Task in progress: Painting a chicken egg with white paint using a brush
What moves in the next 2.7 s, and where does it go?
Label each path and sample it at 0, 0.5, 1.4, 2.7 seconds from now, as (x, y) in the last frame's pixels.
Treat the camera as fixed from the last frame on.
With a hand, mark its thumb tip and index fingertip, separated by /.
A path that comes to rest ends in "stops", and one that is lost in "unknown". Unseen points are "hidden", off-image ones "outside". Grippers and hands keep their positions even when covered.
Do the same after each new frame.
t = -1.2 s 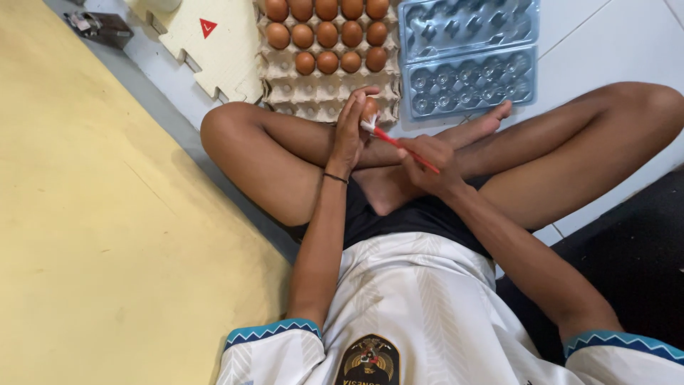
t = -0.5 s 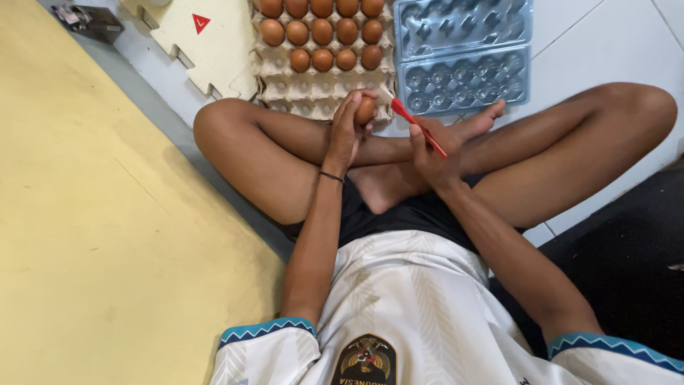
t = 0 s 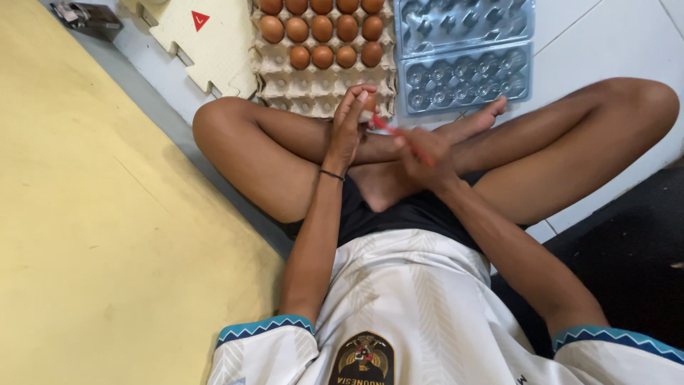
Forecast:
brown chicken egg: (364, 106) (365, 107) (363, 107) (393, 131)
red brush with white bristles: (398, 137) (391, 150) (399, 136) (456, 143)
left hand: (364, 94)/(374, 89) (363, 93)/(374, 89) (355, 93)/(369, 89) (381, 109)/(402, 100)
right hand: (398, 136)/(394, 128) (390, 145)/(388, 137) (400, 139)/(396, 133) (430, 137)/(420, 120)

